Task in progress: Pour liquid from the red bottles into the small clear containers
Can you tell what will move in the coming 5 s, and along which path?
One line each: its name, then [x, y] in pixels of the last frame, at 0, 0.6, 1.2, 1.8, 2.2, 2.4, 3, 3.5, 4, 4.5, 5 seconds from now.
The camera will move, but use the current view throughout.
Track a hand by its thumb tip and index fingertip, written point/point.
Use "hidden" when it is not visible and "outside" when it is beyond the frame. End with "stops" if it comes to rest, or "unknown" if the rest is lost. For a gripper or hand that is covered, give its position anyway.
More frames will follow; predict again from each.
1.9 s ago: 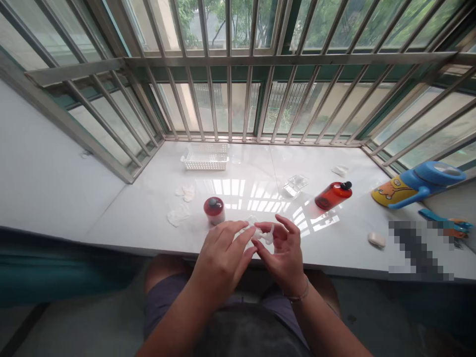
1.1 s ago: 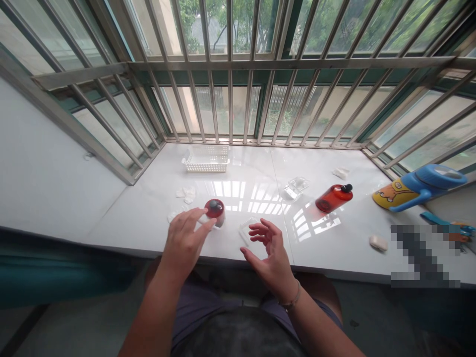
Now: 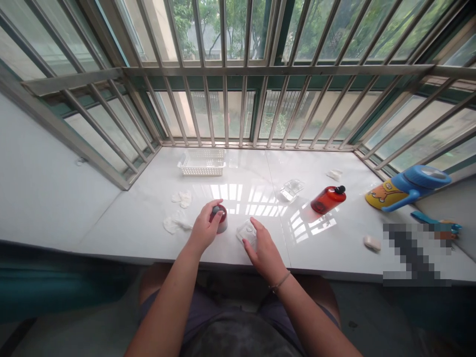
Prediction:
red plastic bottle: [219, 218] [232, 227] [235, 228] [233, 228] [234, 228] [233, 228] [231, 228] [232, 227] [232, 230] [251, 250] [305, 253]
black bottle cap: [216, 210] [229, 220] [233, 220] [234, 220] [234, 220] [231, 218] [208, 233] stops
small clear square container: [246, 233] [264, 229] stops
left hand: [221, 211]/[223, 201] [235, 222]/[236, 218] [239, 222]/[239, 219] [242, 224]/[229, 216] [241, 222]/[232, 219] [238, 220]/[232, 214] [209, 235]/[213, 229] [209, 234]/[208, 230] [209, 230]/[209, 223] [223, 223]/[223, 221] [275, 242]/[261, 217]
right hand: [247, 239]/[251, 219] [264, 235]/[271, 215] [264, 234]/[271, 216] [264, 235]/[271, 216] [264, 235]/[270, 216] [264, 235]/[270, 216] [266, 235]/[270, 219] [224, 238]/[240, 216] [222, 243]/[239, 218] [241, 263]/[258, 235] [293, 259]/[313, 242]

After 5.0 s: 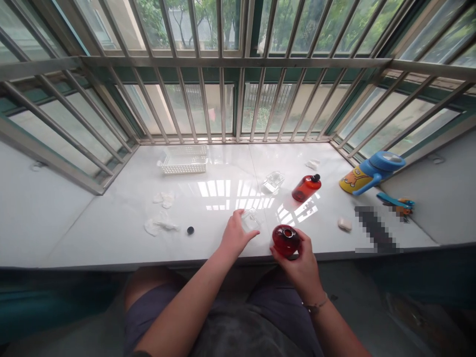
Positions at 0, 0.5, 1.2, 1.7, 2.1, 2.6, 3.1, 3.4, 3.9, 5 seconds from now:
red plastic bottle: [286, 241] [270, 239] [257, 236] [261, 233] [262, 232] [261, 231] [261, 230] stops
small clear square container: [249, 222] [229, 236] [221, 248] stops
left hand: [258, 234]/[245, 211] [233, 249]/[226, 222] [229, 260]/[223, 233] stops
right hand: [273, 248]/[291, 229] [267, 246]/[272, 224] [260, 239]/[249, 224] [261, 237]/[248, 224] [262, 236]/[247, 223] [259, 236]/[248, 225] [259, 234]/[247, 224] stops

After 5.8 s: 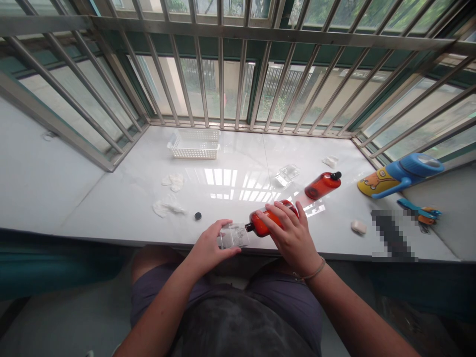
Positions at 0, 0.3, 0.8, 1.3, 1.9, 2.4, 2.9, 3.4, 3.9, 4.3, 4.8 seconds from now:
red plastic bottle: [273, 219] [273, 218] [273, 217] [273, 216] [275, 213] [277, 211] [278, 209] [279, 206] [279, 204] stops
right hand: [272, 224]/[258, 213] [272, 224]/[258, 213] [272, 223]/[258, 212] [272, 221]/[257, 211] [274, 219]/[258, 208] [274, 218]/[259, 206] [276, 216]/[260, 206] [277, 214]/[259, 204] [277, 212]/[260, 202] stops

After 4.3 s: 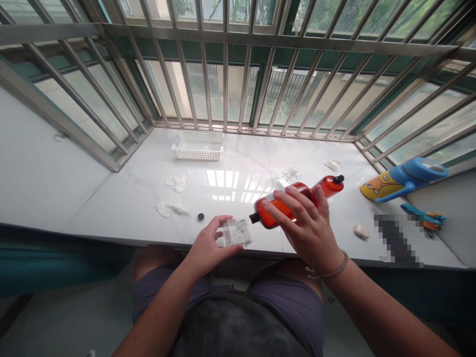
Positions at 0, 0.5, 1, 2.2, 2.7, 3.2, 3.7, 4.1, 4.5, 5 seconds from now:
red plastic bottle: [284, 205] [285, 204] [285, 204] [281, 201] [281, 201] [282, 198] [282, 196] [282, 194] [281, 192] [278, 192]
small clear square container: [237, 233] [238, 232] [238, 231] [236, 231] [236, 230] [238, 229] [239, 227] [241, 225] stops
left hand: [242, 246]/[232, 219] [242, 246]/[232, 219] [241, 246]/[232, 219] [240, 245]/[230, 218] [241, 244]/[231, 218] [242, 244]/[233, 216] [244, 241]/[234, 214] [246, 239]/[236, 212] stops
right hand: [282, 213]/[263, 203] [282, 213]/[263, 204] [281, 212]/[263, 205] [278, 210]/[256, 205] [273, 210]/[254, 207] [275, 208]/[254, 205] [273, 206]/[252, 206] [273, 205]/[252, 206] [272, 204]/[251, 206] [268, 204]/[247, 209]

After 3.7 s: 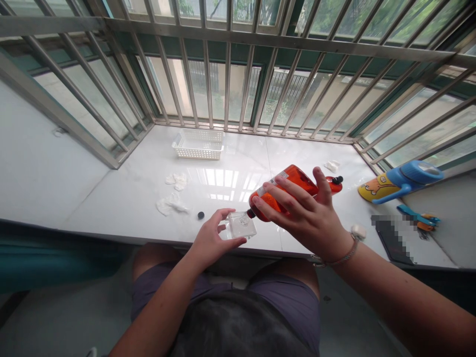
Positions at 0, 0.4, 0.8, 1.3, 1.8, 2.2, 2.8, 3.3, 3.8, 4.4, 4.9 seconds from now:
red plastic bottle: [284, 194] [284, 192] [283, 191] [281, 191] [280, 192] [277, 212] [268, 218] [262, 216] stops
black bottle cap: [201, 215] [201, 215] [201, 215] [201, 215] [201, 215] [201, 215] [201, 215] [201, 215] [200, 214] [229, 208] [271, 209]
left hand: [245, 240]/[235, 213] [246, 238]/[237, 211] [246, 237]/[237, 210] [247, 236]/[237, 209] [247, 236]/[237, 209] [242, 236]/[234, 212] [236, 232]/[232, 211] [231, 232]/[223, 204] [200, 217]/[202, 213] [233, 210]/[234, 209] [261, 226]/[253, 198]
right hand: [274, 205]/[254, 204] [275, 203]/[254, 204] [274, 203]/[253, 204] [270, 202]/[250, 207] [272, 203]/[252, 203] [276, 219]/[267, 202] [257, 226]/[272, 208] [252, 225]/[265, 205] [252, 224]/[265, 204] [254, 229]/[263, 211] [267, 215]/[269, 205]

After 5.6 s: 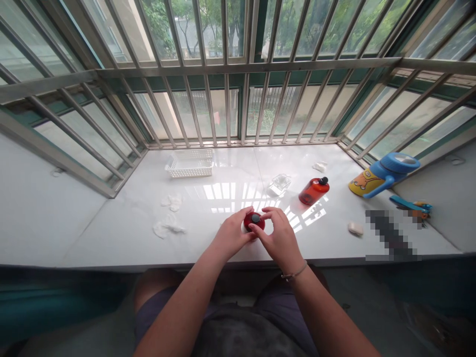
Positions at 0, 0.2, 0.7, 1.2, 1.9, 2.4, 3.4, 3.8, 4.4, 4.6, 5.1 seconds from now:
red plastic bottle: [254, 224] [254, 225] [254, 225] [254, 223] [273, 223] stops
black bottle cap: [255, 218] [255, 219] [255, 219] [256, 219] [280, 214] stops
small translucent white lid: [179, 230] [179, 230] [179, 230] [179, 230] [179, 230] [177, 228] [284, 224] [234, 230] stops
left hand: [256, 234]/[255, 209] [257, 233]/[255, 209] [257, 234]/[255, 208] [258, 233]/[254, 210] [174, 232]/[181, 220] [175, 227]/[180, 222] [231, 238]/[226, 219] [234, 241]/[230, 222] stops
right hand: [254, 224]/[261, 221] [258, 227]/[264, 218] [262, 227]/[268, 221] [260, 222]/[262, 221] [278, 219]/[284, 215] [280, 219]/[286, 211] [280, 229]/[284, 226] [240, 243]/[241, 233] [243, 243]/[246, 232] [243, 247]/[242, 233] [245, 245]/[248, 236]

